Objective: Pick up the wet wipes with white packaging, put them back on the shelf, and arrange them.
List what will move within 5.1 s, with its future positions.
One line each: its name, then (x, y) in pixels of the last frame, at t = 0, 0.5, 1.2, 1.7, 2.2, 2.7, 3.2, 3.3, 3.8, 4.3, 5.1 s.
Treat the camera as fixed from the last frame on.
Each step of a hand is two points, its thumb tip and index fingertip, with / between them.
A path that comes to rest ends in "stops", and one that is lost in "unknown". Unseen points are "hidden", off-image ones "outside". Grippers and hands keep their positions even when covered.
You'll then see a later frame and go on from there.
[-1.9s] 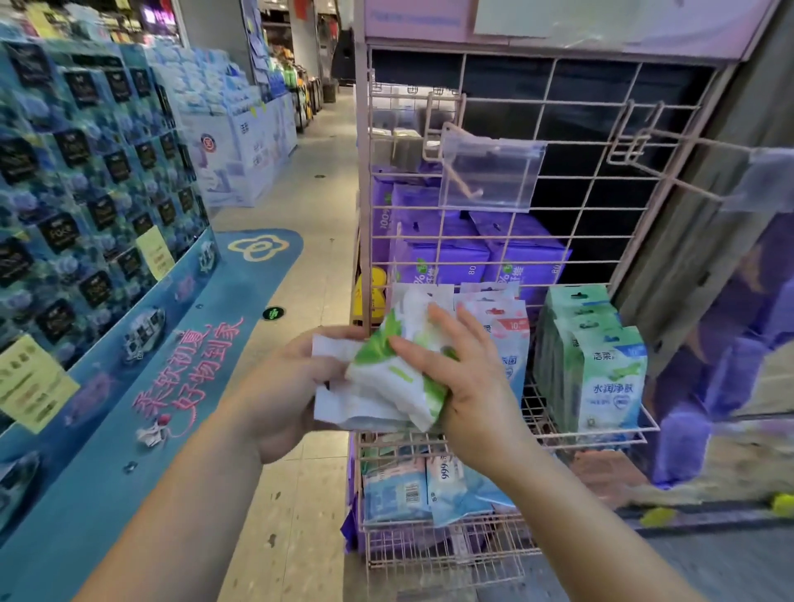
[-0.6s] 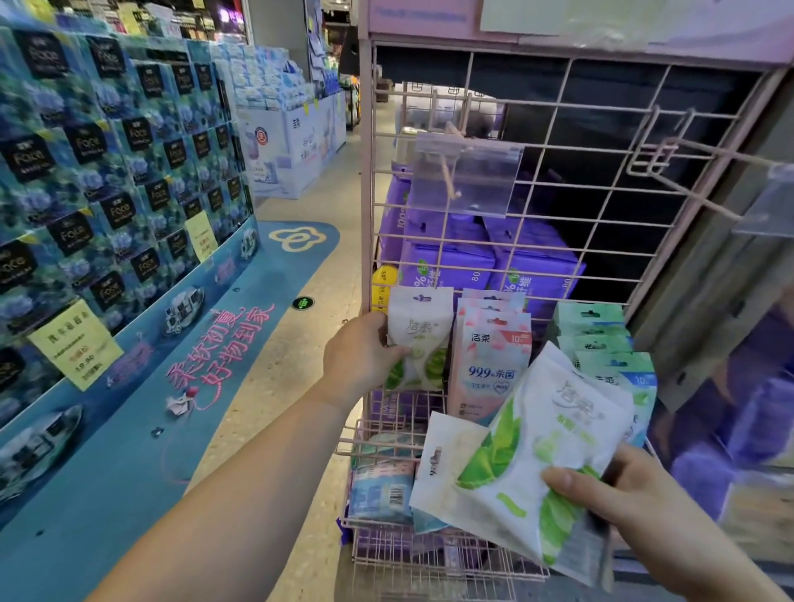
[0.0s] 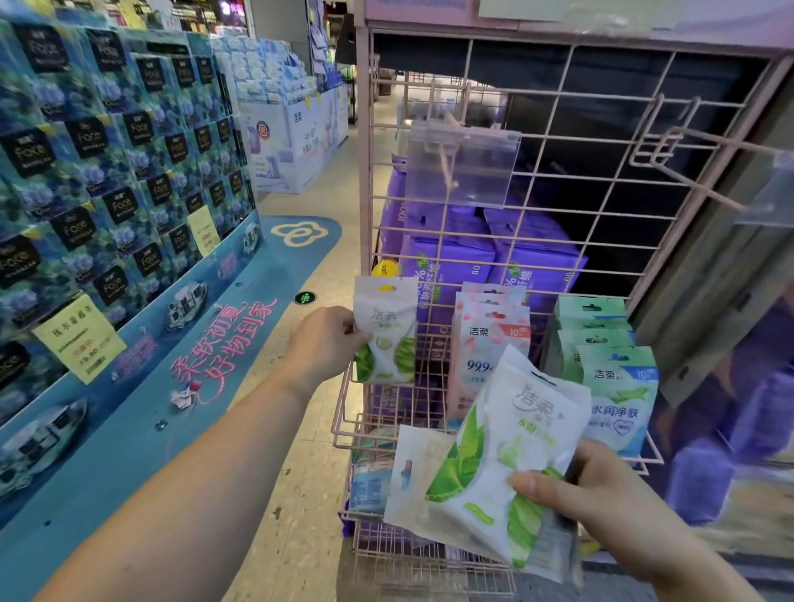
white wipes pack with green leaves: (386, 330) (386, 286) stops
white wipes pack with green leaves: (432, 496) (432, 367) (457, 376) (398, 327) (408, 341) (396, 341) (394, 298) stops
white wipes pack with green leaves: (511, 452) (514, 390) (504, 425) (531, 390) (536, 389) (521, 385) (404, 360) (397, 362) (387, 349) (390, 356) (386, 362)
left hand: (367, 330)/(355, 339) (385, 363)/(376, 364) (450, 438)/(466, 411) (378, 365)/(376, 352) (382, 360)/(361, 383) (369, 355)/(360, 366) (361, 361)/(350, 358) (347, 354)/(347, 345) (371, 374)/(360, 350) (381, 372)/(353, 342) (305, 377)/(317, 376)
right hand: (530, 520)/(493, 465) (507, 423)/(489, 382) (504, 425)/(457, 404) (528, 415)/(501, 397) (522, 425)/(520, 420) (506, 424)/(504, 412) (406, 381)/(416, 361) (407, 383)/(413, 362) (399, 369)/(416, 334) (402, 364)/(419, 308) (477, 488)/(468, 501)

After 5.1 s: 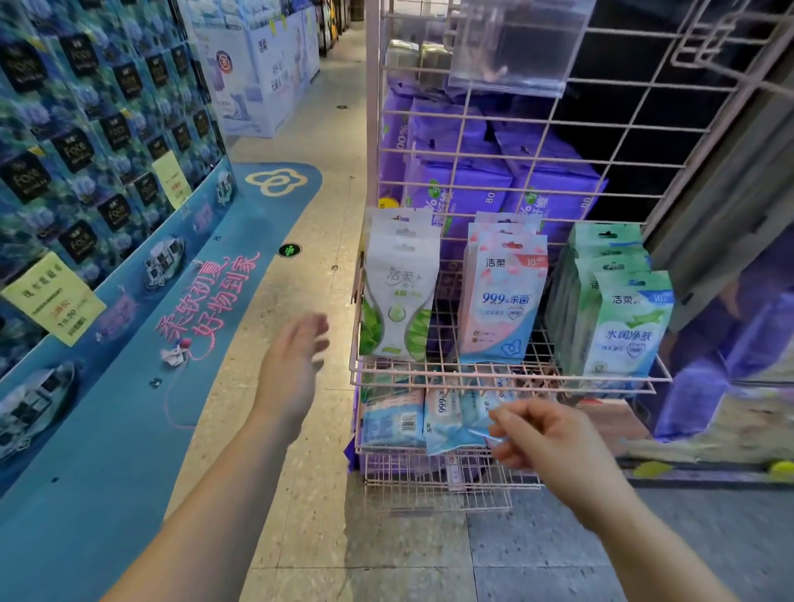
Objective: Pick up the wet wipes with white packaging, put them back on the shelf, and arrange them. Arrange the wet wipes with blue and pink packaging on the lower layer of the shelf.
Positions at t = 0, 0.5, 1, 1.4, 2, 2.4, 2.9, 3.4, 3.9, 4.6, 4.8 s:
white wipes pack with green leaves: (563, 424) (563, 424) (563, 419) (557, 409) (679, 480) (547, 396) (397, 312) (394, 310) (402, 316) stops
green and blue wipes packs: hidden hidden hidden (460, 423) (530, 503) (455, 485) (311, 460) (317, 446) (375, 426) (662, 415) (636, 304)
left hand: (317, 317)/(327, 316) (429, 390)/(414, 383) (403, 397)/(391, 392) (442, 432)/(444, 425) (528, 482)/(523, 466) (476, 463)/(447, 430) (318, 424)/(315, 425) (326, 415)/(324, 405) (371, 396)/(373, 386) (619, 431)/(605, 409) (607, 334)/(608, 306)
right hand: (498, 414)/(490, 426) (532, 469)/(526, 481) (556, 440)/(565, 438) (548, 416)/(552, 412) (703, 478)/(677, 487) (556, 436)/(536, 396) (405, 322)/(415, 308) (389, 333)/(420, 269) (453, 334)/(449, 323) (642, 340)/(659, 335) (764, 274)/(733, 283)

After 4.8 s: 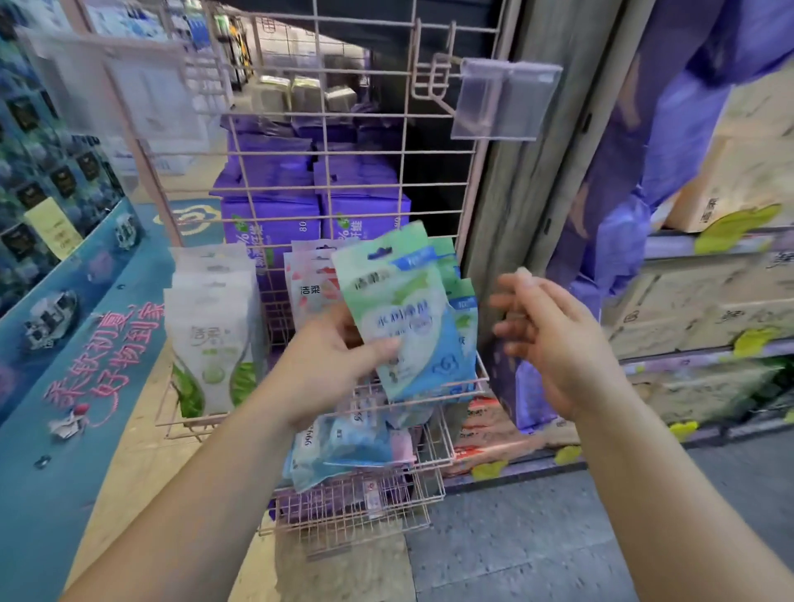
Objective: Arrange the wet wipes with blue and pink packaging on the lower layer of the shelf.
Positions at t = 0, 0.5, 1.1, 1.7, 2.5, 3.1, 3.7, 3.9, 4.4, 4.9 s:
green and blue wipes packs: (403, 317) (445, 329) (445, 342) (443, 348) stops
white wipes pack with green leaves: hidden hidden hidden hidden hidden (407, 418) (441, 466) (405, 479) (259, 483) (222, 347)
small blue and pink wipes pack: hidden hidden hidden hidden (336, 437) (308, 457) (316, 447) stops
small blue and pink wipes pack: (357, 443) (357, 443) (357, 443) (357, 443) hidden hidden (383, 430) (356, 439) stops
left hand: (398, 347)/(401, 320) (460, 372)/(441, 333) (443, 368)/(435, 347) (381, 353)/(369, 333) (328, 427)/(311, 426) (298, 456)/(293, 456) (376, 430)/(369, 429) (377, 464)/(372, 452) (216, 467)/(198, 417) (219, 365)/(145, 281)
right hand: (515, 274)/(496, 285) (440, 360)/(441, 331) (455, 343)/(445, 323) (505, 385)/(498, 383) (379, 429)/(379, 433) (415, 422)/(411, 417) (481, 411)/(467, 431) (443, 413)/(431, 449) (305, 532)/(296, 509) (233, 397)/(277, 406)

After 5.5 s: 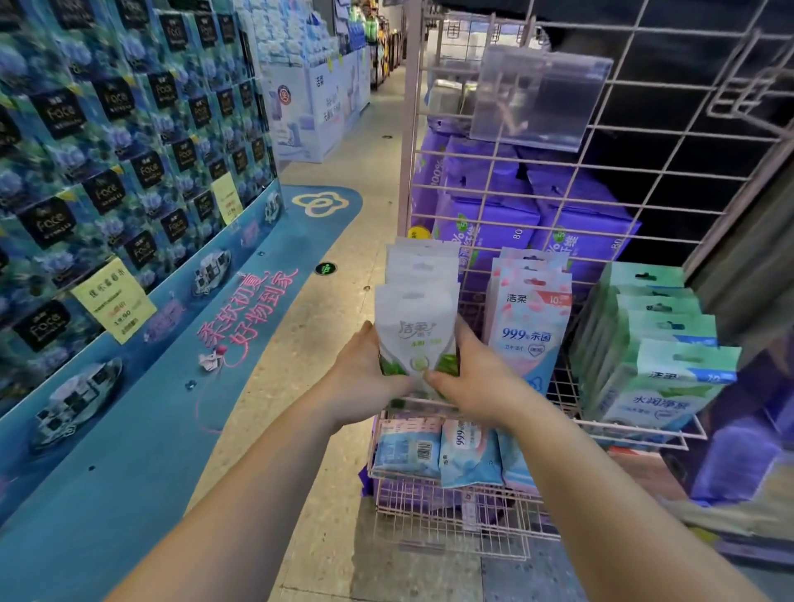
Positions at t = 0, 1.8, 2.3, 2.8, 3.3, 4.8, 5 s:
small blue and pink wipes pack: (469, 452) (478, 449) (469, 436) (463, 438) (480, 447) (430, 433) (433, 429)
small blue and pink wipes pack: (516, 462) (516, 462) (568, 441) (563, 438) (554, 439) (541, 441) (544, 447)
left hand: (413, 374)/(415, 340) (477, 497)/(460, 427) (463, 442)/(448, 426) (428, 418)/(430, 425) (465, 483)/(459, 466) (418, 457)/(418, 448) (418, 467)/(421, 440)
right hand: (421, 369)/(439, 305) (506, 461)/(501, 486) (563, 473)/(565, 470) (555, 476)/(558, 460) (567, 475)/(570, 480) (533, 431)/(549, 444) (523, 424)/(544, 430)

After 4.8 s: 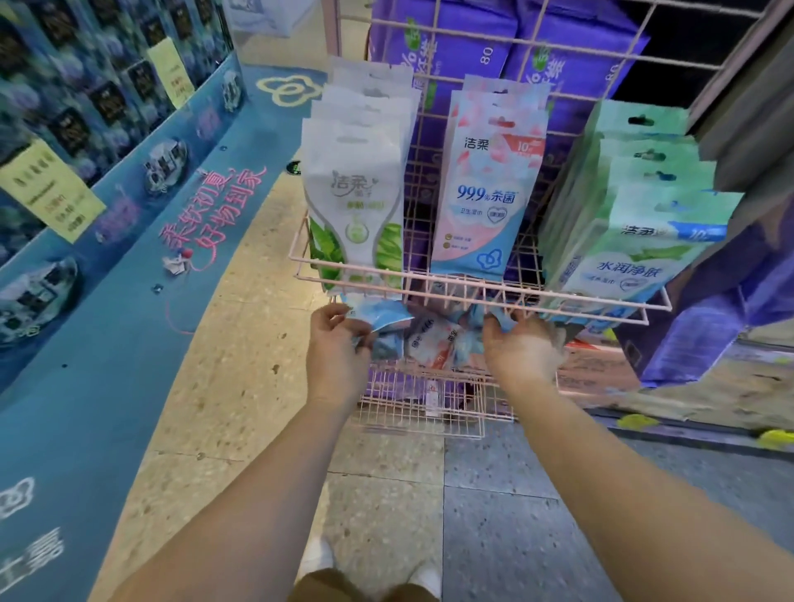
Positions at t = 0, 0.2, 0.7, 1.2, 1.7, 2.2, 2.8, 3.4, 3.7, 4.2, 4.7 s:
pink and blue hanging wipes pack: hidden hidden (437, 307) (403, 356) (406, 327) (380, 372) (406, 394) (456, 289) (512, 198) (488, 206) (485, 232)
pink and blue hanging wipes pack: (432, 339) (432, 339) (432, 339) (432, 339) (431, 331) (431, 324) (480, 408) (490, 154) (544, 100) (502, 146) (502, 137)
small blue and pink wipes pack: (376, 314) (381, 311) (374, 318) (358, 313) stops
small blue and pink wipes pack: (494, 320) (499, 319) (512, 316) stops
left hand: (367, 341)/(368, 333) (367, 351)/(372, 326) (413, 350)/(384, 297) (410, 389)/(409, 332) (402, 342)/(398, 321) (371, 365)/(373, 362) (410, 404)/(405, 381) (454, 299)/(442, 254) (489, 222)/(495, 171) (496, 217)/(479, 187) (420, 374)/(428, 365)
right hand: (490, 315)/(507, 330) (481, 310)/(504, 317) (448, 318)/(450, 311) (419, 380)/(420, 371) (459, 342)/(457, 333) (453, 339)/(450, 360) (522, 370)/(504, 371) (476, 319)/(479, 280) (513, 236)/(536, 187) (502, 219)/(516, 181) (469, 397)/(465, 398)

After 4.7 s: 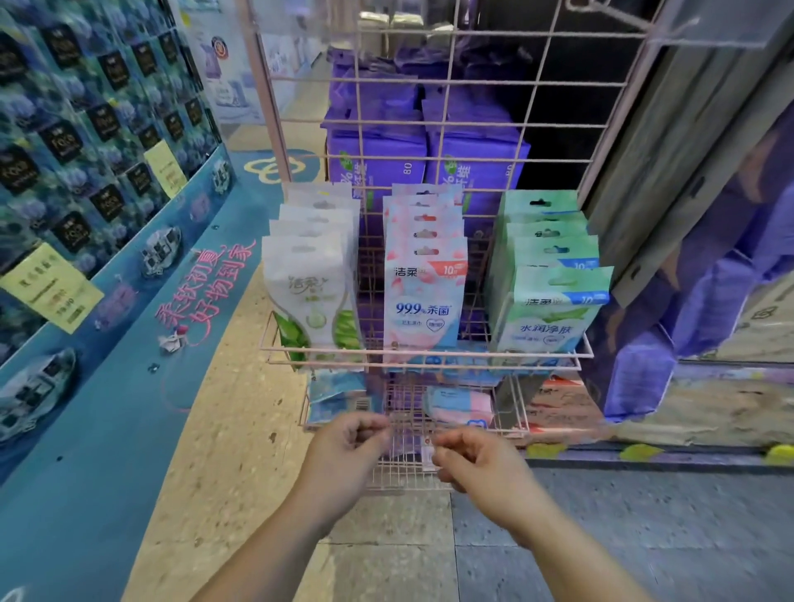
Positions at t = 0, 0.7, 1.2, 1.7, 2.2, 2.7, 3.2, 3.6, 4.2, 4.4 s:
small blue and pink wipes pack: (337, 385) (337, 388) (340, 374) (338, 373) (406, 403) (395, 389) (413, 376) (408, 364) (403, 366) (399, 368)
small blue and pink wipes pack: (459, 406) (433, 401) (473, 395) (466, 394) (497, 398) stops
left hand: (386, 437)/(392, 428) (341, 418)/(327, 374) (355, 388)/(319, 353) (329, 368)/(329, 369) (378, 426)/(383, 394) (369, 395)/(373, 395) (349, 421)/(346, 357) (344, 416)/(343, 376) (357, 424)/(349, 382) (344, 427)/(350, 383)
right hand: (433, 454)/(429, 456) (428, 418)/(455, 387) (479, 405)/(485, 385) (471, 396)/(489, 382) (448, 365)/(409, 388) (416, 392)/(410, 382) (420, 384)/(439, 374) (408, 366)/(432, 362) (410, 370)/(416, 364) (405, 373)/(410, 365)

